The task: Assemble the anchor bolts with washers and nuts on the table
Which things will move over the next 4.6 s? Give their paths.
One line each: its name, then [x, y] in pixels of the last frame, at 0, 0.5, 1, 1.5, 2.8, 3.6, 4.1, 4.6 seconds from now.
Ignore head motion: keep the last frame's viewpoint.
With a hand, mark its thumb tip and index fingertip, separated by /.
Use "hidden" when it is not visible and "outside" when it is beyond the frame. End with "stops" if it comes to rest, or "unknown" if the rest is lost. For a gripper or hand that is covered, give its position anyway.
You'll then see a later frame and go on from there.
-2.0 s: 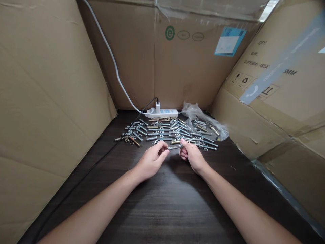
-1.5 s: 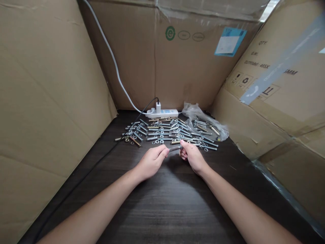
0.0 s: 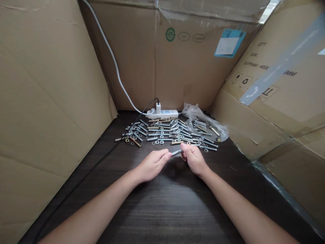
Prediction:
left hand: [172, 153]/[165, 163] [168, 145]/[162, 156] [171, 154]/[167, 159] [171, 155]/[173, 158] [159, 149]/[162, 149] [155, 135]/[158, 135] [152, 140]/[155, 137] [153, 139]/[155, 138]
right hand: [182, 144]/[186, 158] [180, 147]/[183, 158] [181, 142]/[182, 152] [177, 146]/[177, 146] [189, 139]/[185, 138] [170, 143]/[168, 140] [168, 142]/[167, 141] [171, 138]/[169, 138]

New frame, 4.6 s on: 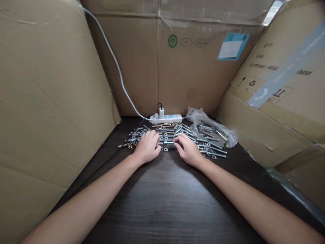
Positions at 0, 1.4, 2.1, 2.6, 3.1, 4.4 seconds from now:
silver threaded bolt: [169, 142] [175, 138] [173, 138] [174, 141] [173, 154] [174, 150]
silver expansion sleeve: [159, 142] [169, 136] [168, 137] [171, 140] [176, 154] [176, 151]
left hand: [157, 145]/[158, 143] [167, 139]/[168, 136] [169, 140]/[169, 138] [167, 142]/[170, 140] [156, 147]/[162, 149] [164, 152]/[162, 150]
right hand: [176, 144]/[174, 143] [178, 141]/[175, 139] [177, 143]/[173, 139] [175, 146]/[172, 144] [171, 157]/[173, 158] [171, 152]/[175, 155]

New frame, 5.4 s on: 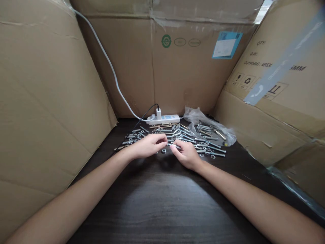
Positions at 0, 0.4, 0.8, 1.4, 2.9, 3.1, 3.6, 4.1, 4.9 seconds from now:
silver spring washer: [156, 153] [156, 153] [156, 153] [157, 151] [169, 143] [170, 144] [170, 147] [170, 146] hidden
silver hex nut: [164, 150] [164, 150] [164, 150] [164, 150] [164, 150] [164, 150] [164, 150] [166, 147] [171, 144]
left hand: [168, 144]/[167, 147] [171, 148]/[170, 149] [156, 149]/[158, 149] [158, 151]/[157, 153] [170, 146]/[169, 148] [171, 145]/[168, 150] [165, 154]/[164, 152] [169, 150]/[171, 147] [171, 144]/[170, 151]
right hand: [171, 147]/[175, 152] [172, 146]/[170, 148] [171, 149]/[170, 148] [170, 149]/[170, 149] [171, 150]/[171, 145] [171, 150]/[170, 144] [171, 152]/[171, 148] stops

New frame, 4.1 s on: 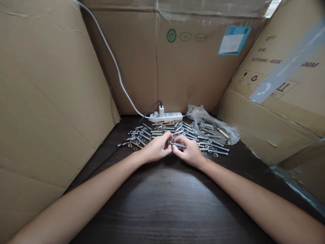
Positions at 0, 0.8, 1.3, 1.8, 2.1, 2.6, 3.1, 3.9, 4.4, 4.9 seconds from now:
silver hex nut: [169, 144] [174, 141] [174, 140] [174, 141] [174, 141] [174, 142] [174, 141] [176, 142] [176, 143] [176, 145]
left hand: [172, 147]/[173, 144] [174, 141]/[173, 148] [174, 143]/[174, 146] [173, 141]/[171, 148] [173, 144]/[175, 138] [171, 145]/[174, 139] [172, 144]/[174, 143] [173, 147]/[176, 142] stops
right hand: [174, 148]/[174, 144] [176, 146]/[175, 144] [176, 145]/[176, 144] [175, 146]/[175, 145] [175, 144]/[176, 144] [176, 145]/[176, 144] [176, 144]/[177, 144] [179, 142]/[179, 144] [179, 137]/[179, 140] [178, 137]/[179, 146]

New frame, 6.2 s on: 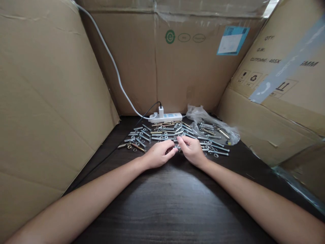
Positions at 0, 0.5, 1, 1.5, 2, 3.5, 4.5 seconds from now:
silver threaded bolt: [179, 146] [178, 147] [179, 149] [178, 147] [175, 143] [224, 133] hidden
silver hex nut: [177, 148] [176, 149] [177, 149] [177, 147] [172, 142] [220, 130] hidden
left hand: [177, 150]/[172, 154] [177, 152]/[171, 155] [178, 154]/[172, 155] [178, 152]/[173, 155] [173, 144]/[172, 147] [168, 151]/[175, 151] [122, 145]/[127, 143]
right hand: [178, 139]/[184, 149] [178, 140]/[184, 150] [178, 139]/[185, 149] [178, 140]/[185, 149] [176, 144]/[177, 148] [224, 137]/[220, 134] [213, 137]/[208, 136]

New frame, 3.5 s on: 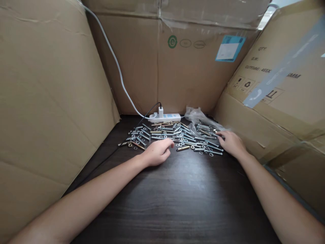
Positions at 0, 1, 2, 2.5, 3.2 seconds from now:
gold threaded bolt: [123, 144] hidden [128, 147] [147, 144] [152, 148]
gold expansion sleeve: [139, 146] [139, 146] [141, 148] [162, 146] [161, 149]
left hand: [168, 150]/[174, 150] [123, 143]/[128, 142] [128, 149]/[128, 149] [147, 147]/[149, 146] [152, 150]/[154, 149]
right hand: [219, 137]/[216, 134] [209, 137]/[205, 136] [145, 150]/[148, 150] [171, 150]/[170, 150] [168, 152]/[167, 151]

